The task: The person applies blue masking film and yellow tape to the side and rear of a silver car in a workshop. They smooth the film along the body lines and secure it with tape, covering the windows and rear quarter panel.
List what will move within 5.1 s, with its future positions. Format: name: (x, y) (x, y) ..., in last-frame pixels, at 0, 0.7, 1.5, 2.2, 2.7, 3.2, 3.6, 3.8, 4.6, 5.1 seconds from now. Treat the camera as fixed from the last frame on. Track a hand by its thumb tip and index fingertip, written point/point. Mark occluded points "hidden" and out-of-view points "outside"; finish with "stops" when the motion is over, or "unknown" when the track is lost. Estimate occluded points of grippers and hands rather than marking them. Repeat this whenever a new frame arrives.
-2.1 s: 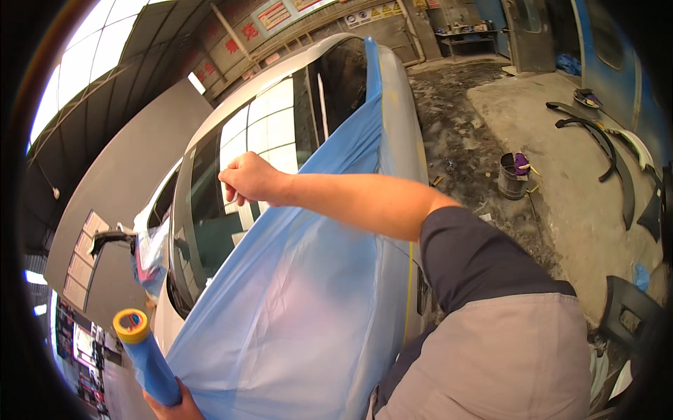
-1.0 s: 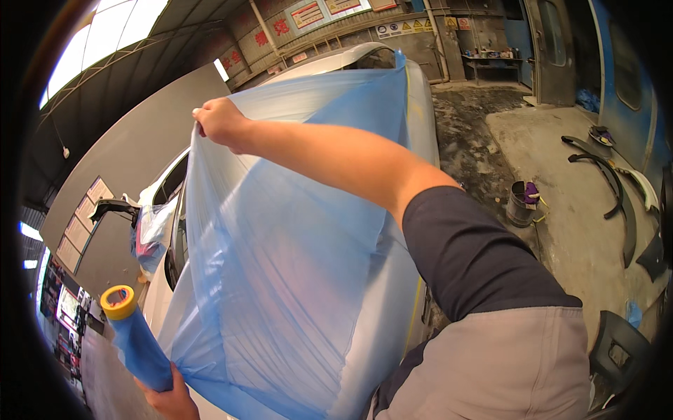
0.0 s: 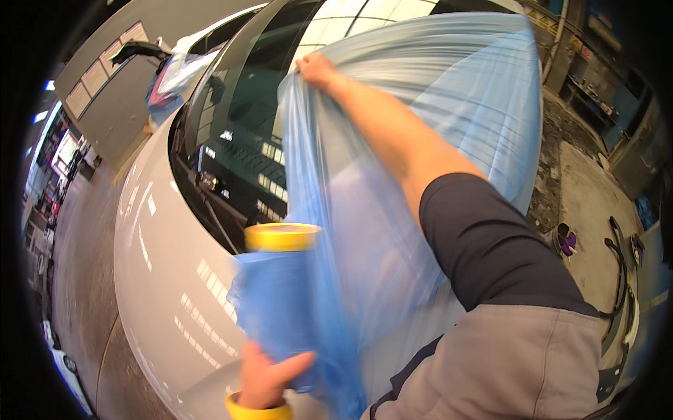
blue masking film roll with yellow tape edge: (282, 307) (157, 212) (133, 120) (522, 16) (503, 11) outside outside outside (530, 20) (524, 29)
long blue masking film sheet: (389, 210) (368, 199) (421, 152) (538, 114) (524, 74) (511, 63) (481, 47) (467, 48) (534, 51) (529, 51)
left hand: (302, 357)/(286, 321) (165, 239)/(148, 231) (158, 116)/(150, 140) (535, 31)/(513, 23) (512, 18)/(491, 7) outside outside outside (532, 26)/(526, 18) (526, 29)/(525, 22)
right hand: (294, 63)/(299, 69) (382, 274)/(364, 254) (510, 367)/(512, 367) (554, 312)/(550, 306) (560, 235)/(556, 235) (554, 189)/(552, 191) (554, 175)/(552, 177) (553, 177)/(551, 180) (557, 150)/(555, 153) (551, 88)/(549, 88)

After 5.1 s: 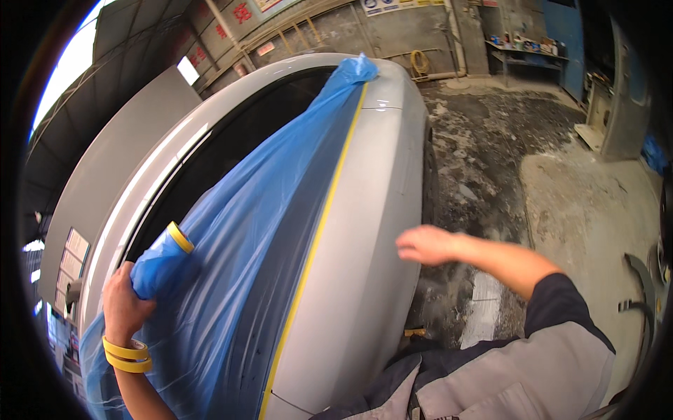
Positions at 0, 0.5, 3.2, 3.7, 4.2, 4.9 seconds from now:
blue masking film roll with yellow tape edge: (160, 265) (82, 177) (492, 247) (470, 236) (498, 234) (495, 166)
long blue masking film sheet: (247, 257) (237, 202) hidden hidden (240, 194) (272, 149)
left hand: (143, 297)/(132, 270) (75, 205)/(64, 189) (491, 232)/(502, 247) (472, 219)/(482, 239) (497, 217)/(503, 236) (504, 168)/(493, 181)
right hand: (402, 257)/(402, 250) (285, 97)/(284, 79) unknown

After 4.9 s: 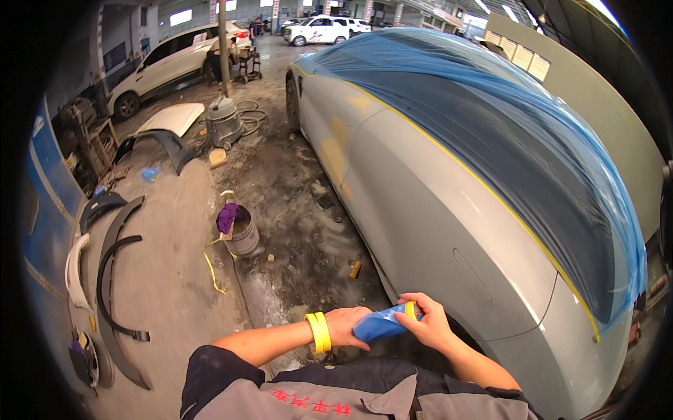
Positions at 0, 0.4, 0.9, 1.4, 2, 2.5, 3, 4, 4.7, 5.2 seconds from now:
blue masking film roll with yellow tape edge: (382, 324) (374, 343) (361, 346) (404, 334) (394, 341) (393, 329) (379, 316) (335, 314) (361, 325) (365, 331)
left hand: (367, 348)/(374, 319) (381, 345)/(392, 341) (398, 320)/(395, 314) (421, 332)/(426, 322) (413, 347)/(406, 325) (405, 338)/(395, 314) (389, 330)/(376, 305) (347, 319)/(334, 292) (370, 330)/(363, 300) (377, 335)/(365, 308)
right hand: (397, 317)/(402, 300) (394, 331)/(396, 307) (389, 356)/(384, 322) (445, 325)/(445, 311) (430, 334)/(425, 321) (421, 328)/(422, 323) (402, 316)/(404, 313) (358, 306)/(362, 308) (387, 319)/(391, 320) (392, 323)/(398, 324)

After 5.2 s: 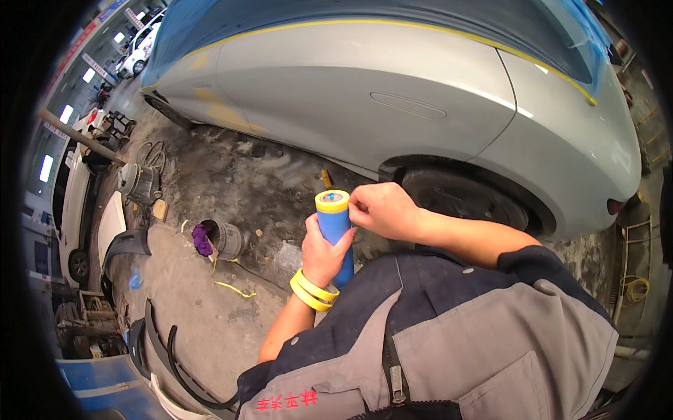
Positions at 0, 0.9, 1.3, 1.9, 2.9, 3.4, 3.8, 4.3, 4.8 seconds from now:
blue masking film roll with yellow tape edge: (336, 237) (326, 231) (320, 187) (301, 151) (274, 115) (282, 151) (292, 140) (248, 52) hidden
blue masking film strip with yellow tape edge: hidden hidden (316, 205) (288, 151) (265, 150) (290, 178) (296, 176) (292, 119) (291, 113)
left hand: (353, 231)/(323, 214) (319, 213)/(325, 200) (318, 177)/(325, 164) (273, 146)/(277, 146) (240, 179)/(246, 179) (276, 203)/(281, 204) (284, 212)/(288, 214) (318, 172)/(321, 176) (310, 155)/(314, 161)
right hand: (351, 211)/(357, 207) (340, 184)/(338, 191) (333, 168)/(312, 152) (298, 143)/(297, 134) (269, 102)/(278, 97) (275, 141)/(293, 142) (290, 136)/(297, 127) (241, 53)/(249, 47) (259, 42)/(265, 34)

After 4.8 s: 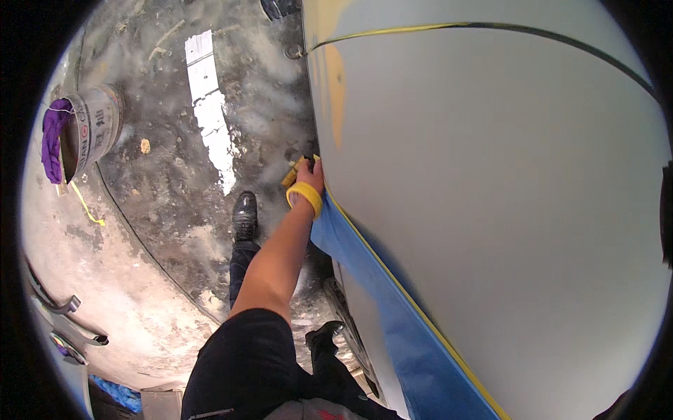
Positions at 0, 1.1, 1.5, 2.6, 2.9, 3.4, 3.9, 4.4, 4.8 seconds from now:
blue masking film strip with yellow tape edge: (405, 331) outside (532, 410) outside (576, 418) outside (588, 404) (587, 396) (581, 401)
left hand: (319, 162)/(313, 161) (495, 413)/(531, 411) (527, 409)/(574, 413) (521, 417)/(578, 404) (555, 419)/(591, 414) unknown

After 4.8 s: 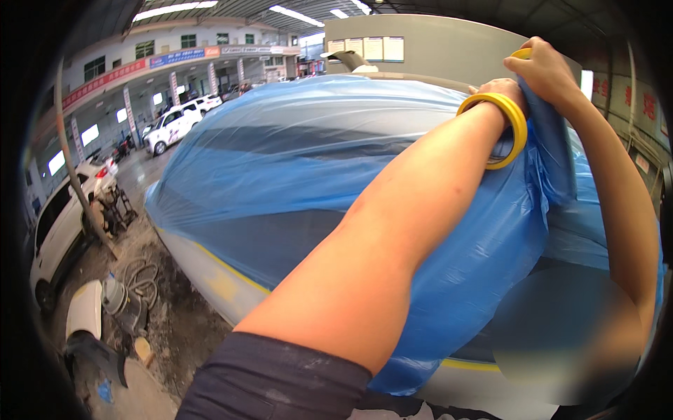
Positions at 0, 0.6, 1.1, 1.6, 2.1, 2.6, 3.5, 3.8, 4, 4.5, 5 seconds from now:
blue masking film roll with yellow tape edge: (547, 124) (632, 320) (507, 382) (349, 399) (359, 387) (374, 362) (375, 360) (370, 373) (391, 394) (484, 419) outside
blue masking film strip with yellow tape edge: (473, 262) (459, 242) (514, 281) (514, 281) (484, 301) (481, 289) (476, 289) (469, 312) (479, 322) (501, 337) (495, 409)
left hand: (513, 104)/(510, 103) (519, 107)/(501, 98) (497, 409)/(510, 352) (360, 389)/(355, 376) (373, 389)/(366, 368) (389, 361)/(382, 317) (387, 356)/(384, 312) (381, 375)/(390, 334) (401, 404)/(414, 357) outside/(499, 400) outside/(540, 412)

